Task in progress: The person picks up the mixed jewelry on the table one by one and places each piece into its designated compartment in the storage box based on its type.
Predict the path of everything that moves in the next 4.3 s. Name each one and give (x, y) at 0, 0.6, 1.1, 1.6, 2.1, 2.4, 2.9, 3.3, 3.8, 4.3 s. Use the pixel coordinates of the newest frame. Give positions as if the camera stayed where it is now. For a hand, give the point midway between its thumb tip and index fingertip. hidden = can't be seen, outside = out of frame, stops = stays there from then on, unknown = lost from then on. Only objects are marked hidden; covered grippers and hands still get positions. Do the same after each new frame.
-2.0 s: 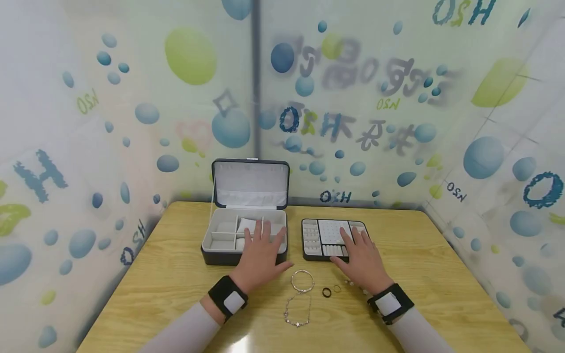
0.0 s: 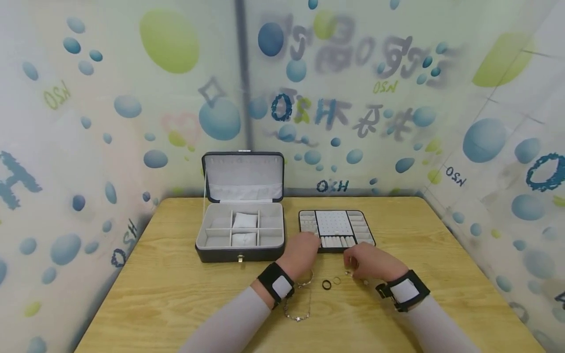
small silver earring: (349, 274) (347, 274) (345, 269) (343, 263) (342, 251) (340, 248) (347, 239) (354, 235) (353, 230) (353, 229)
right hand: (347, 274) (342, 273) (341, 270) (340, 260) (339, 249) (339, 245) (345, 239) (351, 233) (350, 223) (348, 225)

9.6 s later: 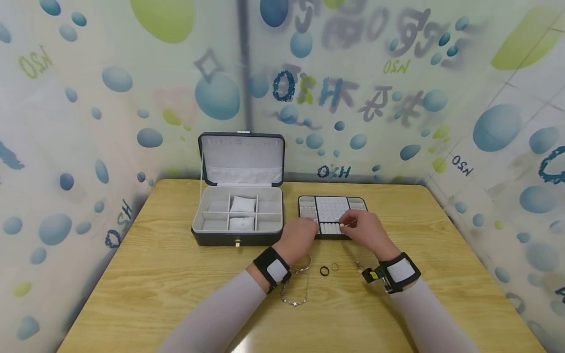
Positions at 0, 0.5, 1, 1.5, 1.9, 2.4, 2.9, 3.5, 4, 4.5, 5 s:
small silver earring: (358, 266) (358, 266) (358, 266) (358, 266) (358, 266) (359, 271) (359, 270) (356, 268) (353, 264) (349, 250) (346, 235)
right hand: (336, 226) (343, 248) (344, 259) (349, 266) (352, 266) (350, 266) (348, 266) (345, 262) (343, 256) (345, 245) (345, 232)

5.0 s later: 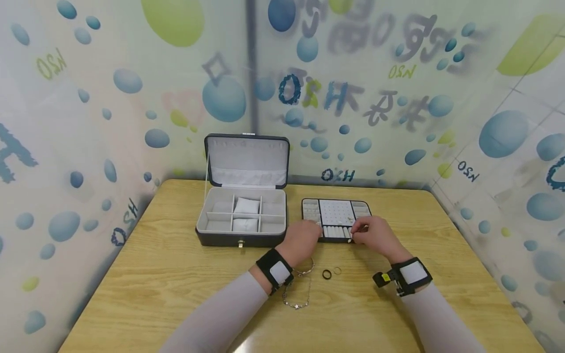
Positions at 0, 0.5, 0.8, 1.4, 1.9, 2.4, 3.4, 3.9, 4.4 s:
small silver earring: (350, 238) (348, 232) (346, 227) (347, 220) stops
right hand: (348, 236) (345, 231) (343, 227) (345, 219) (345, 219) (347, 219) (346, 212) (346, 216) (346, 217)

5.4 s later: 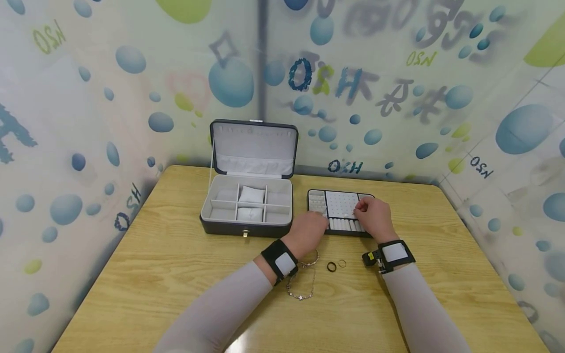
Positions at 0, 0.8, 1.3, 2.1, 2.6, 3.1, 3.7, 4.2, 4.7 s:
right hand: (353, 210) (351, 210) (350, 211) (348, 212) (349, 212) (343, 212) (341, 233) (333, 249) (325, 264)

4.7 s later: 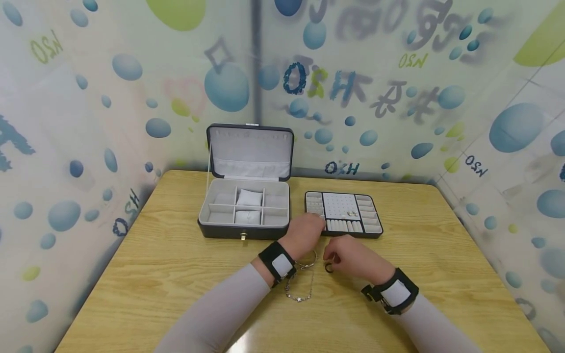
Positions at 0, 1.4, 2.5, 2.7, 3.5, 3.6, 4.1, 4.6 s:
black ring: (329, 268) (326, 268) (324, 270) (324, 271) (338, 257) (340, 254) (344, 238) (354, 225)
right hand: (323, 265) (320, 271) (325, 274) (323, 275) (333, 260) (334, 257) (339, 241) (349, 225)

